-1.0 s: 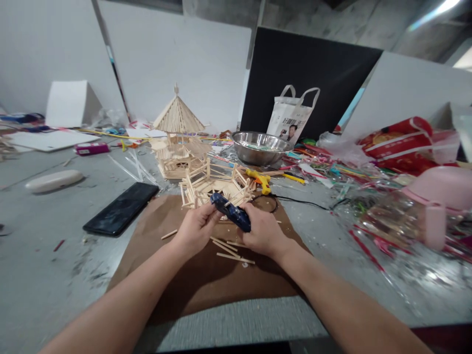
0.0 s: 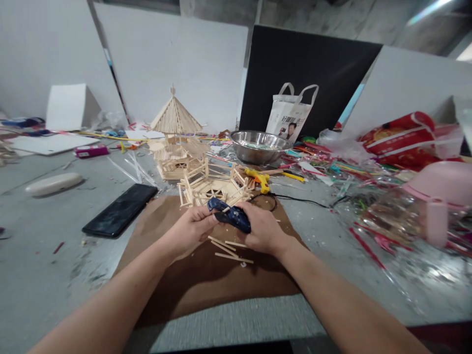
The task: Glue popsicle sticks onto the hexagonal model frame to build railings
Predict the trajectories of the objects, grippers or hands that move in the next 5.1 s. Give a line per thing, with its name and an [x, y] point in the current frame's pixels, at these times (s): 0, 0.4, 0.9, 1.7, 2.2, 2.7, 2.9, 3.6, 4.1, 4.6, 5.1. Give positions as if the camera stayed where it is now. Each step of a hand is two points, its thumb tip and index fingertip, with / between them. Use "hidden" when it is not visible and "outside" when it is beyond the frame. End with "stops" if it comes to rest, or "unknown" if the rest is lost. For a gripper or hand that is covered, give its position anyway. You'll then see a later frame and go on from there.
left hand: [224, 217]/[222, 227] [223, 216]/[221, 227] [220, 212]/[226, 212] [224, 213]/[221, 226] [222, 215]/[218, 226] [223, 213]/[223, 222] [218, 212]/[220, 217] [227, 216]/[223, 226] [221, 218]/[217, 230] [220, 218]/[217, 228] [221, 214]/[225, 219]

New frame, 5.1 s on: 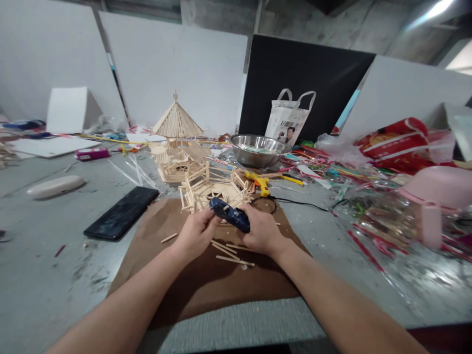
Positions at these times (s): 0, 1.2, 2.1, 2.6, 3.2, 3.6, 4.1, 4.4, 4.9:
left hand: [222, 217]/[225, 222] [222, 221]/[218, 232] [227, 218]/[226, 228] [224, 218]/[229, 220] [228, 219]/[224, 231] [225, 220]/[220, 231] [221, 224]/[219, 235] [222, 225]/[219, 237] [225, 218]/[223, 229]

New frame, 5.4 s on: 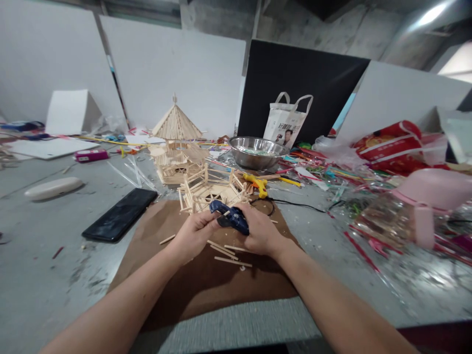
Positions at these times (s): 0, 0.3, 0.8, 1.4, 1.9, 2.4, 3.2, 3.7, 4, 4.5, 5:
blue-handled cutting pliers: [237, 218] [241, 221] [263, 195] [290, 207] [288, 210] [288, 210] [288, 210] [288, 210] [288, 210] [291, 209] [298, 194]
short wooden stick: [221, 216] [227, 223] [224, 218] [224, 220] [228, 220] [230, 223] [230, 222] [226, 222] [228, 220] [220, 214] [218, 211]
left hand: [226, 221]/[227, 230] [230, 226]/[221, 239] [227, 220]/[225, 230] [224, 224]/[220, 233] [227, 225]/[223, 236] [232, 228]/[228, 242] [234, 227]/[238, 240] [226, 228]/[220, 239] [226, 223]/[226, 234] [223, 218]/[225, 218] [219, 214]/[222, 217]
right hand: [241, 233]/[232, 209] [243, 234]/[233, 206] [259, 204]/[265, 182] [277, 198]/[296, 195] [235, 217]/[236, 226] [232, 217]/[240, 236] [233, 216]/[241, 235] [234, 218]/[237, 230] [238, 221]/[241, 225] [275, 206]/[291, 193] [287, 198]/[302, 186]

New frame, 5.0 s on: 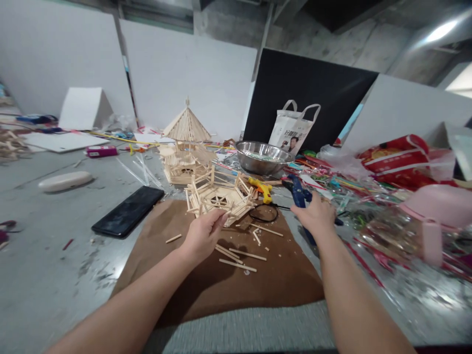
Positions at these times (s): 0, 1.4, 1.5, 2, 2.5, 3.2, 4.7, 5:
blue-handled cutting pliers: [304, 202] [247, 221] stops
left hand: [226, 217]/[228, 220] [225, 223]/[230, 227] [226, 223]/[230, 228] [226, 222]/[229, 230] [223, 223]/[226, 231] [222, 223]/[224, 234] [227, 226]/[225, 238] [224, 228]/[224, 238]
right hand: [292, 205]/[308, 194] [252, 233]/[243, 213] [251, 233]/[243, 213] [250, 233]/[243, 215] [252, 234]/[243, 214] [252, 233]/[245, 215] [251, 233]/[244, 216] [248, 235]/[244, 217]

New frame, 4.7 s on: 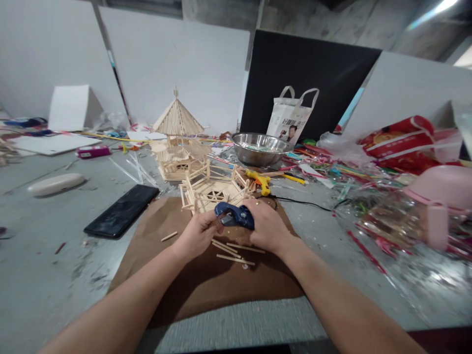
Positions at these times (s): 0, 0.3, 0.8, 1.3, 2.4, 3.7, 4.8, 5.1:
blue-handled cutting pliers: [243, 216] [243, 217] [243, 217] [275, 191] [289, 208] stops
short wooden stick: [220, 217] [220, 217] [219, 217] [222, 211] [220, 198] [213, 195] stops
left hand: [222, 221]/[222, 233] [220, 222]/[220, 233] [223, 220]/[219, 233] [225, 215]/[226, 212] [220, 202]/[219, 202] [202, 194]/[202, 195] stops
right hand: [249, 227]/[240, 210] [246, 228]/[240, 211] [247, 226]/[242, 213] [272, 198]/[277, 188] [223, 203]/[223, 201] [224, 195]/[223, 195] stops

